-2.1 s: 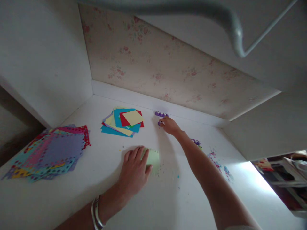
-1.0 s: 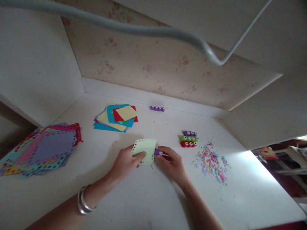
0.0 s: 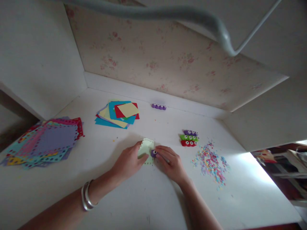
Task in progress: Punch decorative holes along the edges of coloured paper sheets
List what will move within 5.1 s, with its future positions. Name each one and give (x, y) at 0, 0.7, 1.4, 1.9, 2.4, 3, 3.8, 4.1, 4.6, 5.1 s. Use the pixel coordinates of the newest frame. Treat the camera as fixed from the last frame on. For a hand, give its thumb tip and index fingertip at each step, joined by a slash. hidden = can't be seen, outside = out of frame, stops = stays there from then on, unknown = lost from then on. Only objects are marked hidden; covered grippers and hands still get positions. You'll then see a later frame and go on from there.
purple craft punch: (153, 153) (151, 155) (150, 156) (151, 157) (155, 162) (168, 161) (184, 131) stops
purple craft punch: (165, 107) (165, 107) (165, 107) (165, 107) (165, 107) (165, 107) (165, 107) (165, 107) (165, 109) (161, 125)
left hand: (147, 154)/(147, 145) (147, 161)/(149, 150) (146, 161)/(149, 152) (147, 161)/(149, 152) (145, 161)/(148, 152) (146, 159)/(148, 150) (142, 155)/(144, 145) (141, 155)/(144, 143) (139, 151)/(139, 136) (141, 145)/(144, 143)
right hand: (158, 156)/(153, 151) (157, 158)/(152, 154) (156, 160)/(151, 155) (157, 159)/(151, 156) (152, 159)/(150, 157) (167, 162)/(163, 157) (187, 132)/(180, 131) (178, 122)/(171, 117) (168, 111)/(163, 107) (162, 126)/(161, 123)

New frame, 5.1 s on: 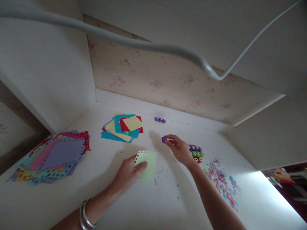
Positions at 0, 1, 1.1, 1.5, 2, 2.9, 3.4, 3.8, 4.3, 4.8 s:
light green paper sheet: (146, 165) (147, 167) (147, 167) (147, 167) (148, 170) stops
purple craft punch: (165, 139) (162, 164) (162, 163) (160, 165) (156, 170) (152, 173) (152, 174) (153, 179) (168, 187) (181, 163)
left hand: (146, 162)/(148, 159) (147, 163)/(150, 159) (148, 164)/(150, 159) (147, 164)/(150, 160) (147, 169)/(146, 151) (149, 180)/(151, 168) (149, 180)/(152, 169) (149, 181)/(151, 170) (148, 181)/(151, 169) (149, 177)/(150, 166)
right hand: (166, 141)/(165, 138) (162, 167)/(161, 161) (162, 167)/(161, 161) (161, 169)/(159, 163) (162, 173)/(156, 168) (159, 179)/(153, 172) (161, 179)/(152, 172) (157, 179)/(149, 172) (168, 180)/(163, 171) (182, 159)/(178, 155)

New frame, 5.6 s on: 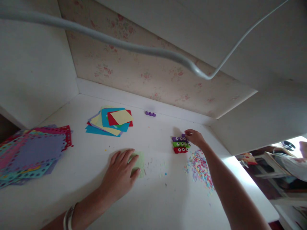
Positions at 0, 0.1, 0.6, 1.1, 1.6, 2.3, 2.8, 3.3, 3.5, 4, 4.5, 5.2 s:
purple craft punch: (154, 114) (154, 114) (154, 114) (155, 122) (152, 157) (151, 160) (150, 161) (150, 162) (150, 161) (150, 162) (146, 164) (145, 165)
left hand: (137, 168)/(139, 158) (137, 168)/(139, 158) (134, 161)/(135, 151) (130, 160)/(134, 146) (136, 155)/(137, 151) (136, 157)/(138, 153) (137, 158)/(138, 153) (137, 158)/(138, 153) (137, 158)/(138, 153) (136, 158)/(138, 154) (137, 163)/(137, 150) (141, 172)/(142, 161)
right hand: (186, 135)/(185, 133) (186, 134)/(185, 132) (161, 121)/(159, 115) (156, 122)/(154, 122) (156, 159)/(155, 153) (154, 164)/(151, 158) (154, 165)/(150, 160) (153, 165)/(150, 160) (154, 164)/(151, 159) (154, 164)/(152, 159) (151, 167)/(147, 162) (153, 165)/(147, 164)

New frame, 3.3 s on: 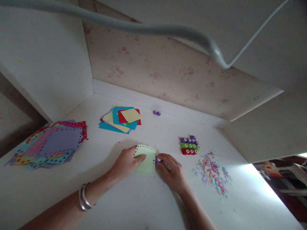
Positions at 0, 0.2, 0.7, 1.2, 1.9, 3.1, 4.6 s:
light green paper sheet: (145, 159) (145, 159) (145, 159) (146, 163) (146, 165) stops
purple craft punch: (158, 159) (158, 158) (157, 159) (154, 161) (153, 161) (163, 165) hidden
left hand: (145, 155)/(146, 150) (145, 155)/(146, 150) (144, 155)/(146, 151) (145, 159)/(145, 147) (148, 169)/(149, 158) stops
right hand: (160, 163)/(157, 158) (161, 162)/(159, 157) (161, 162)/(159, 157) (158, 165)/(154, 160) (160, 163)/(154, 161) (165, 165)/(164, 162) (180, 126)/(175, 123)

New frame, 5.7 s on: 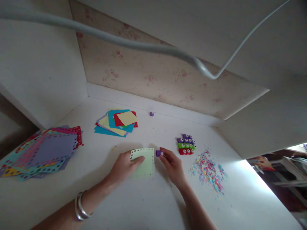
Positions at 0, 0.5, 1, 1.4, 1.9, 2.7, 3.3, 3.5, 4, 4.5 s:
light green paper sheet: (143, 162) (143, 163) (143, 164) (144, 168) stops
purple craft punch: (159, 153) (158, 155) (156, 157) (154, 160) (151, 161) (150, 161) (150, 161) (151, 161) (152, 163) (166, 164)
left hand: (143, 157)/(144, 157) (144, 158)/(146, 157) (143, 158)/(145, 156) (143, 163)/(144, 152) (146, 171)/(147, 160) (146, 172)/(147, 161) (146, 172)/(147, 161) (146, 172)/(147, 161) stops
right hand: (161, 156)/(160, 151) (158, 159)/(157, 154) (157, 160)/(156, 154) (155, 164)/(152, 157) (158, 165)/(152, 162) (157, 165)/(152, 163) (157, 165)/(152, 163) (157, 165)/(152, 161) (156, 163)/(154, 163) (171, 164)/(168, 160)

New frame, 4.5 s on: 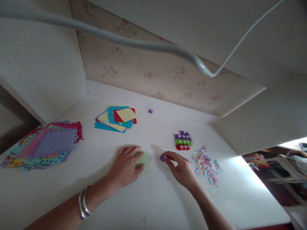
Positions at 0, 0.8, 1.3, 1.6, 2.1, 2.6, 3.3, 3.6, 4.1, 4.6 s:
light green paper sheet: (143, 162) (143, 162) (143, 162) (141, 161) (140, 169) (140, 168) (139, 170) (139, 171) (140, 173) (141, 172)
purple craft punch: (163, 157) (180, 132) stops
purple craft punch: (151, 111) (151, 111) (150, 110) (152, 120) (154, 150) (152, 153) (150, 155) (150, 156) (147, 157) (144, 158)
left hand: (141, 164)/(144, 155) (142, 163)/(145, 154) (138, 159)/(143, 150) (134, 158)/(141, 147) (142, 155)/(143, 154) (143, 154)/(143, 153) (142, 154)/(143, 154) (141, 155)/(143, 154) (142, 158)/(143, 154) (143, 168)/(145, 159)
right hand: (168, 158)/(165, 154) (184, 130)/(177, 125) (153, 114)/(149, 109) (153, 119)/(151, 119) (155, 154)/(153, 148) (153, 156)/(151, 150) (152, 157)/(149, 153) (152, 158)/(149, 154) (153, 159)/(148, 155) (152, 162)/(147, 158)

